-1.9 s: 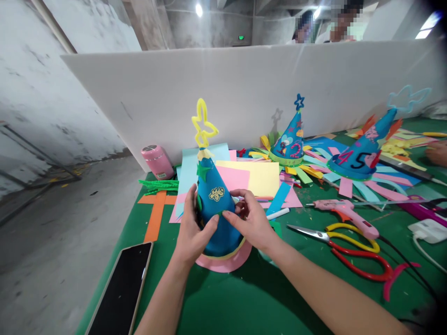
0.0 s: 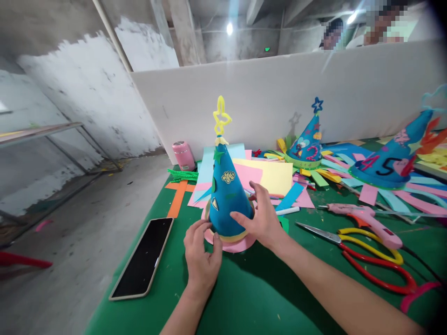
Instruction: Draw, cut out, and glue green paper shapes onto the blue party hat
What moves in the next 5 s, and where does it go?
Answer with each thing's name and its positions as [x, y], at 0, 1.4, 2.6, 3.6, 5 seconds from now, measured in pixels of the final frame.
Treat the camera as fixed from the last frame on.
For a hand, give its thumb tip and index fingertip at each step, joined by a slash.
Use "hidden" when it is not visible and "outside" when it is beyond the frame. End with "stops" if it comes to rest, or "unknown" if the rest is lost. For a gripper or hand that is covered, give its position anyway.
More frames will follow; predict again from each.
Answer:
left hand: [217, 235]/[216, 226] [205, 230]/[201, 222] [201, 234]/[196, 225] [232, 230]/[206, 205] [215, 216]/[210, 203]
right hand: [235, 213]/[250, 185] [297, 196]/[289, 212] [307, 186]/[312, 175] [262, 223]/[259, 199] [239, 237]/[250, 196]

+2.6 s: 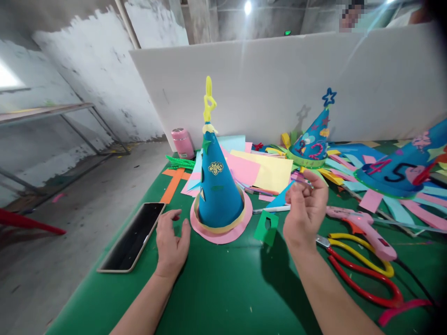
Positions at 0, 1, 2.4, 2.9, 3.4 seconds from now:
left hand: [186, 222]/[182, 213] [218, 222]/[194, 195] [200, 207]/[199, 193] unknown
right hand: [296, 186]/[304, 175] [246, 218]/[246, 194] [223, 229]/[239, 190] [224, 245]/[232, 204] [229, 234]/[241, 198]

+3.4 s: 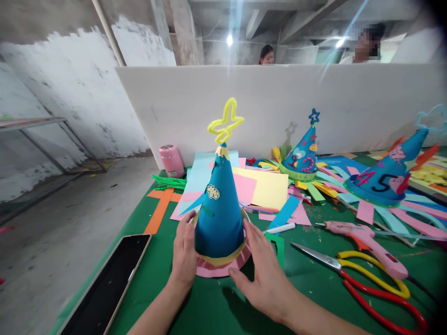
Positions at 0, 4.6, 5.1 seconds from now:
right hand: [236, 269]/[246, 222] [312, 127]/[313, 125] unknown

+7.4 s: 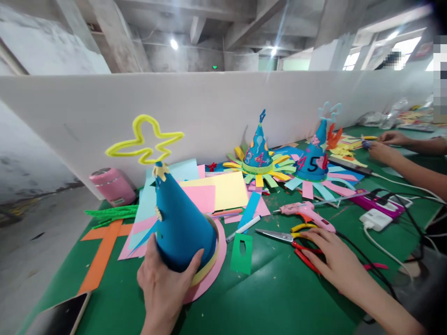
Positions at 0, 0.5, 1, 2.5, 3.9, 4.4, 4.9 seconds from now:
green paper piece with cut-out hole: [242, 253] [242, 253] [242, 253] [240, 273] [237, 269] [235, 268] [237, 264]
pink hot glue gun: [307, 212] [308, 213] hidden [302, 202] stops
left hand: [197, 245]/[154, 231] [195, 253]/[155, 235] [193, 251]/[152, 237] [222, 260]/[235, 280] [220, 264]/[224, 283] [221, 264]/[226, 286] [224, 265]/[229, 288]
right hand: [306, 250]/[300, 237] [316, 223]/[316, 215] unknown

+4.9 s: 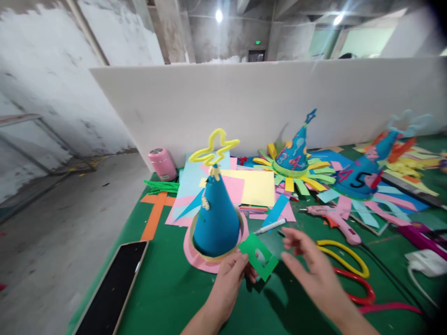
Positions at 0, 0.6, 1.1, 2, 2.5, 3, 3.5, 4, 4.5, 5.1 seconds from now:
green paper piece with cut-out hole: [259, 257] [267, 273] [267, 255] stops
white marker pen: [271, 226] [271, 226] [264, 226] [297, 228] [286, 268] [276, 275] [296, 259] [323, 238] [314, 241] [285, 246]
translucent marker cap: [258, 232] [258, 232] [255, 231] [286, 209] [259, 249] [262, 262] [265, 275] hidden hidden hidden
left hand: [250, 255]/[251, 274] [259, 266]/[255, 274] [255, 273]/[256, 263] [281, 312]/[277, 268] [260, 276]/[264, 259] [256, 272]/[261, 257] [264, 280]/[266, 275] [265, 288]/[265, 282] stops
right hand: [283, 260]/[282, 240] [280, 243]/[271, 239] [278, 222]/[268, 224] [302, 233]/[294, 218] [286, 267]/[276, 256] [285, 279]/[275, 262] [291, 262]/[283, 260] [315, 233]/[307, 232] [303, 237]/[294, 236] [271, 246]/[273, 250]

